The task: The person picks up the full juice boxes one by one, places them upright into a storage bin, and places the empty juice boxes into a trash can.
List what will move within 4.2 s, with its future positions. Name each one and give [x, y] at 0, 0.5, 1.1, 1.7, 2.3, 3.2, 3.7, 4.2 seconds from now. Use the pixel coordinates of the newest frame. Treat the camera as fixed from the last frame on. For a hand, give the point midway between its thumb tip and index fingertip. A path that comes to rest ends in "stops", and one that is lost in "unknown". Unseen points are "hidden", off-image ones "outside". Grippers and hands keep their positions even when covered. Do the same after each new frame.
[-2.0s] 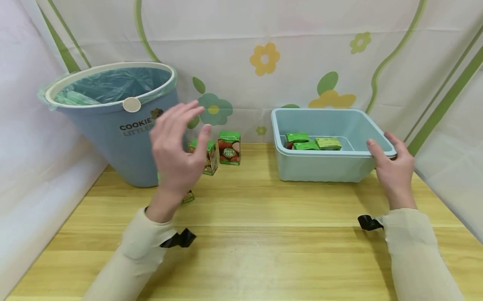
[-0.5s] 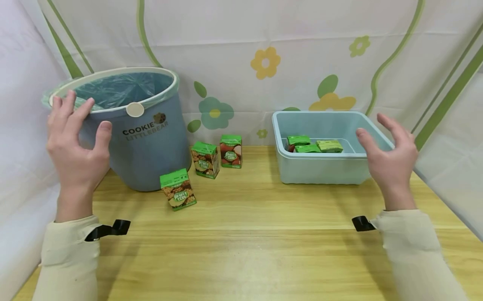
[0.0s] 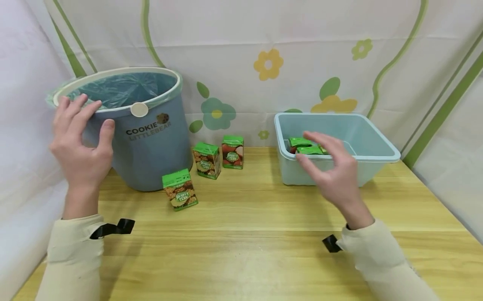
green pineapple juice box: [180, 190] [180, 190] [180, 190] [179, 190] [191, 183] [206, 121] [199, 82] [182, 61]
right hand: [302, 146] [242, 169] [191, 174] [180, 180] [192, 173] [218, 110] [218, 76] [203, 66]

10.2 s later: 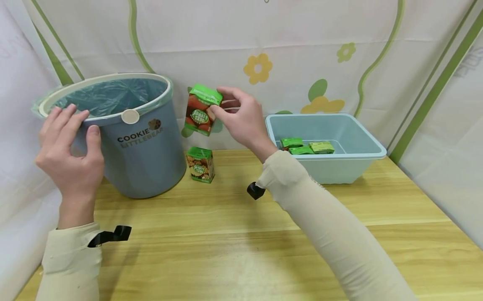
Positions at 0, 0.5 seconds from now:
green and red juice box: [202, 110] [192, 79]
right hand: [212, 97] [210, 71]

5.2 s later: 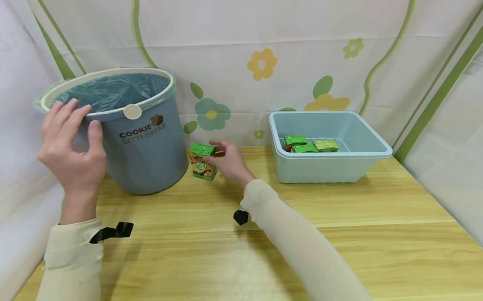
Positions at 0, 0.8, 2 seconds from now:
green and orange juice box: [202, 161] [201, 150] [188, 69]
right hand: [205, 149] [207, 137] [203, 61]

